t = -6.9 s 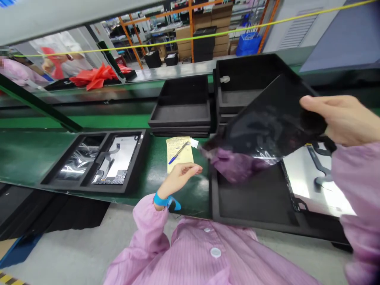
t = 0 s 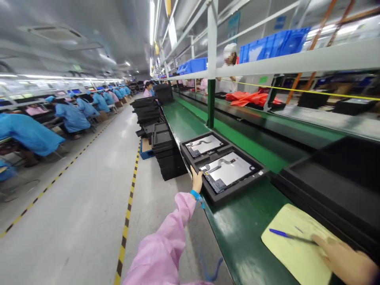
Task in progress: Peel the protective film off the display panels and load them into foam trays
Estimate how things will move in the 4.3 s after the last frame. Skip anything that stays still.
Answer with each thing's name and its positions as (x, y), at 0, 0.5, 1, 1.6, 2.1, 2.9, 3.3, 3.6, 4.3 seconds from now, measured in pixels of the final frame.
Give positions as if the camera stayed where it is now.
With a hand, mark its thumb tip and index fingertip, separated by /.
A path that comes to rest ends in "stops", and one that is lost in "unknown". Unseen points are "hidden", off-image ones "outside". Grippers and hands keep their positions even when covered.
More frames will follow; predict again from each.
black foam tray with two compartments: (218, 162) hidden hidden (274, 140) stops
display panel with silver back: (204, 145) hidden hidden (257, 130) (257, 130) (257, 130) hidden hidden hidden
blue ballpoint pen: (294, 237) (300, 223) (362, 264) outside (342, 272) (313, 258) stops

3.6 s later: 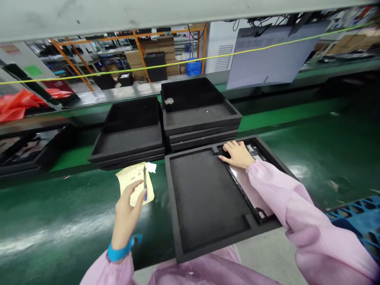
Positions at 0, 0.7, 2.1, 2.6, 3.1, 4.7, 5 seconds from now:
display panel with silver back: (254, 182) (301, 220) hidden (267, 235) (227, 225) hidden (202, 245)
clear protective film: hidden (272, 208) outside (284, 279) (204, 231) (205, 162) (196, 188)
left hand: (145, 189)/(144, 182) (239, 195)/(224, 170) unknown

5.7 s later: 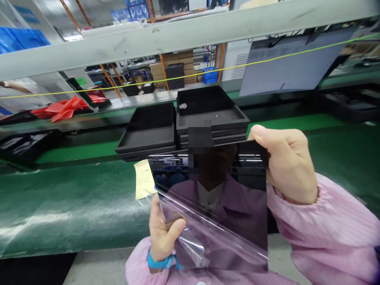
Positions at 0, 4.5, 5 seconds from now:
display panel with silver back: (214, 207) (212, 191) (211, 184)
clear protective film: (202, 234) (196, 184) (196, 148)
right hand: (250, 128)/(270, 156) (233, 261)/(210, 249) (223, 140)/(239, 151)

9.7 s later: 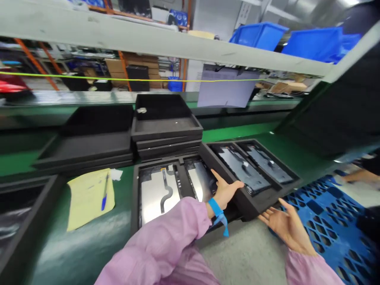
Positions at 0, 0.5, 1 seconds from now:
black foam tray with two panels: (251, 172) (223, 195) (183, 189)

